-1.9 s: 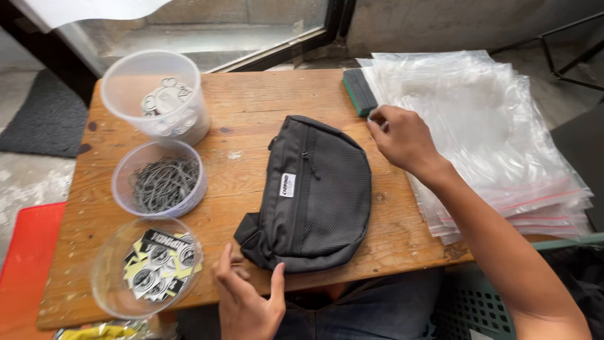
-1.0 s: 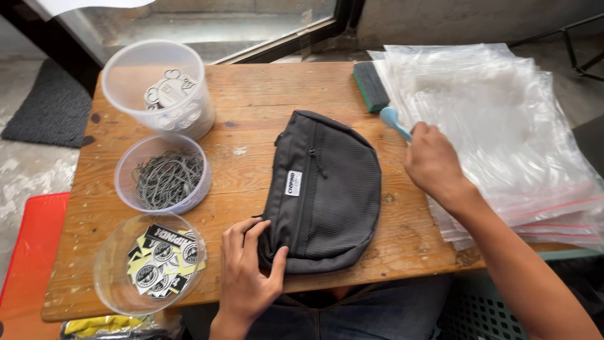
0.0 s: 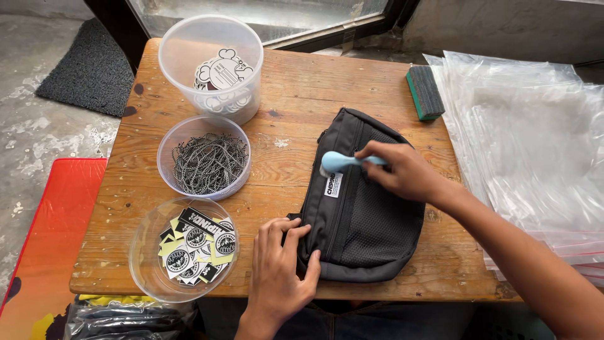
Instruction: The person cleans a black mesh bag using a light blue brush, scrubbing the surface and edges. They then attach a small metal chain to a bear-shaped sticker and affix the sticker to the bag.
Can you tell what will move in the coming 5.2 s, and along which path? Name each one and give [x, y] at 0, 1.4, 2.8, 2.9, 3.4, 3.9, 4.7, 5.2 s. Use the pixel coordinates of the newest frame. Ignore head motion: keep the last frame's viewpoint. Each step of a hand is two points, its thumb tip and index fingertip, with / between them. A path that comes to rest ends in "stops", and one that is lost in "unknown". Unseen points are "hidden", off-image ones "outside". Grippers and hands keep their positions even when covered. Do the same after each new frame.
light blue brush: [353, 161] [375, 116] [349, 241] [349, 258] [343, 244] [355, 252] [428, 254] [446, 255]
left hand: [317, 254]/[308, 230] [315, 255]/[307, 235] [309, 262]/[309, 231] [308, 264]/[308, 231] [310, 261]/[307, 230] [316, 261]/[312, 235] [319, 257]/[315, 232] [318, 256]/[320, 228]
right hand: [364, 167]/[358, 161] [382, 123]/[383, 116] [359, 243]/[354, 242] [358, 256]/[360, 260] [353, 246]/[349, 246] [364, 254]/[362, 253] [441, 272]/[437, 257] [459, 272]/[451, 256]

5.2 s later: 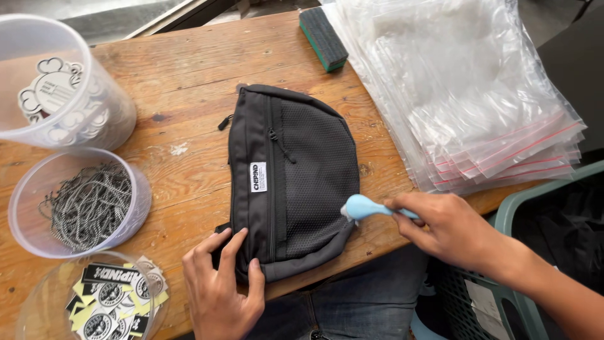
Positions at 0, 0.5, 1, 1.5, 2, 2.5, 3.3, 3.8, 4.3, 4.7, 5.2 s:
light blue brush: [381, 209] [363, 217] [356, 164] [338, 108] [276, 97] [338, 111] [274, 99] [343, 100] [258, 93] [280, 190] [280, 134]
left hand: [253, 260]/[243, 231] [253, 261]/[246, 232] [253, 261]/[244, 232] [254, 262]/[244, 232] [255, 262]/[249, 232] [255, 264]/[257, 223] [254, 268]/[258, 227] [254, 267]/[256, 225] [253, 268]/[258, 229] [252, 267]/[236, 232] [250, 268]/[238, 235]
right hand: [397, 221]/[386, 207] [376, 227]/[367, 219] [367, 171]/[362, 165] [347, 116]/[344, 107] [287, 105]/[277, 91] [349, 119]/[345, 110] [281, 107]/[281, 98] [353, 110]/[358, 101] [269, 100]/[266, 92] [292, 187]/[283, 188] [295, 139]/[289, 136]

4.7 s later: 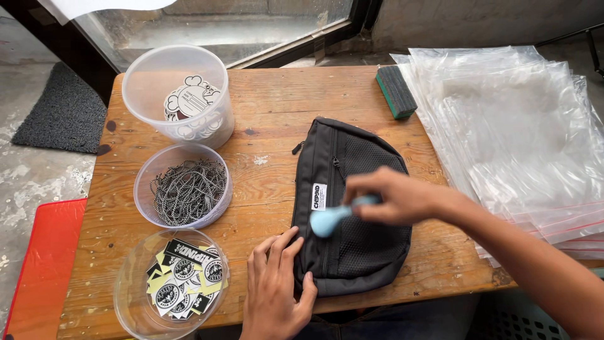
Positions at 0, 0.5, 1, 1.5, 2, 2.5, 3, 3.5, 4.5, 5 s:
black mesh-pocket bag: [351, 213] [351, 207] [351, 207] [350, 211] [345, 194] [343, 204] [346, 205] [346, 200] [350, 197] [347, 206]
light blue brush: [345, 212] [352, 164] [382, 125] [333, 181] [319, 220] [343, 251] [335, 252] [319, 275] [341, 305] [352, 280]
left hand: [309, 276]/[302, 240] [306, 276]/[302, 244] [307, 277]/[302, 245] [306, 278]/[301, 249] [294, 283]/[282, 247] [284, 298]/[294, 259] [269, 283]/[275, 287] [298, 276]/[283, 262] [290, 265]/[287, 249] [289, 278]/[285, 272]
right hand: [357, 211]/[348, 211] [365, 171]/[360, 167] [390, 134]/[391, 128] [343, 187]/[338, 181] [329, 229]/[325, 220] [355, 256]/[353, 250] [353, 261]/[346, 253] [335, 272]/[336, 278] [357, 311]/[344, 304] [369, 283]/[356, 274]

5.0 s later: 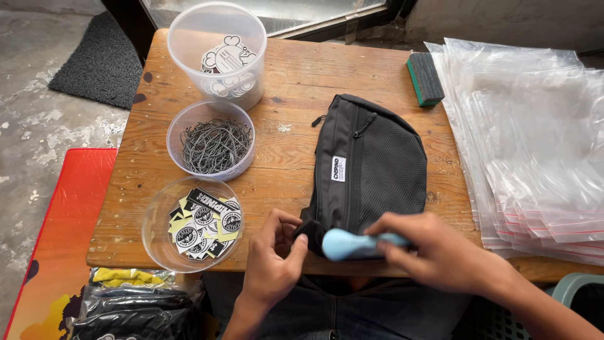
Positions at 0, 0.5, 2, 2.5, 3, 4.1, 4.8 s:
black mesh-pocket bag: [368, 178] [372, 195] [392, 177] [383, 175] [382, 175] [398, 181] [400, 195]
light blue brush: [363, 245] [372, 183] [445, 246] [373, 275] [408, 257] [476, 190] [453, 237]
left hand: [303, 237]/[301, 230] [357, 257]/[352, 224] [384, 237]/[381, 240] [372, 220]/[373, 220] [366, 230]/[363, 236] [383, 257]/[385, 232] [393, 235]/[392, 245]
right hand: [380, 249]/[368, 240] [381, 193]/[379, 186] [457, 266]/[458, 247] [387, 293]/[381, 276] [420, 273]/[418, 258] [433, 204]/[453, 213] [444, 252]/[450, 253]

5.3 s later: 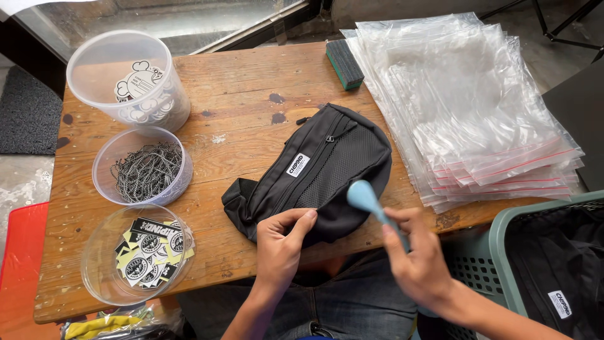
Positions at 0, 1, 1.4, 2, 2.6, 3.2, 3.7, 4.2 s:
black mesh-pocket bag: [321, 176] [322, 178] [330, 183] [324, 182] [322, 184] [320, 193] [318, 186] [312, 191]
light blue brush: [380, 215] [426, 164] [361, 235] [348, 259] [350, 255] [422, 162] [423, 192] [408, 187]
left hand: [314, 213]/[321, 215] [299, 217]/[303, 227] [291, 218]/[296, 229] [281, 209]/[284, 223] [280, 209]/[281, 226] [283, 234]/[285, 236] [378, 224]/[354, 228] [360, 208]/[348, 224]
right hand: [386, 231]/[388, 215] [429, 174]/[432, 164] [376, 248]/[371, 234] [362, 272]/[356, 258] [363, 264]/[357, 253] [398, 182]/[409, 182] [386, 207]/[409, 216] [387, 211]/[402, 210]

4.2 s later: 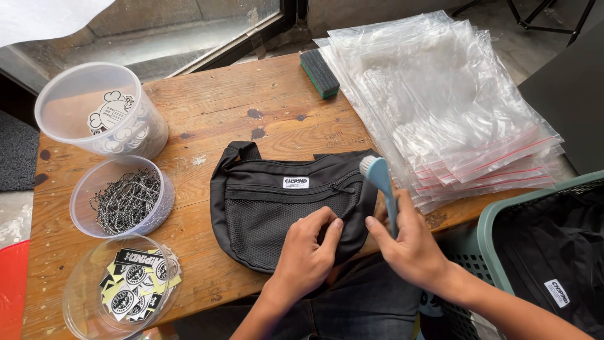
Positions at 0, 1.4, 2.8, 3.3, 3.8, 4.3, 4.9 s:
black mesh-pocket bag: [291, 208] [291, 208] [288, 187] [276, 204] [285, 190] [274, 194] [291, 195]
light blue brush: [388, 194] [396, 184] [351, 117] [320, 137] [297, 212] [246, 233] [264, 171]
left hand: [340, 221]/[330, 238] [334, 220]/[329, 237] [247, 255]/[256, 252] [266, 268]/[266, 263] [256, 248]/[216, 221] [251, 250]/[199, 223] [224, 215]/[221, 183]
right hand: [370, 220]/[385, 218] [403, 197]/[404, 199] [337, 144]/[344, 133] [323, 154]/[338, 151] [308, 225]/[300, 206] [261, 241]/[246, 230] [258, 187]/[266, 174]

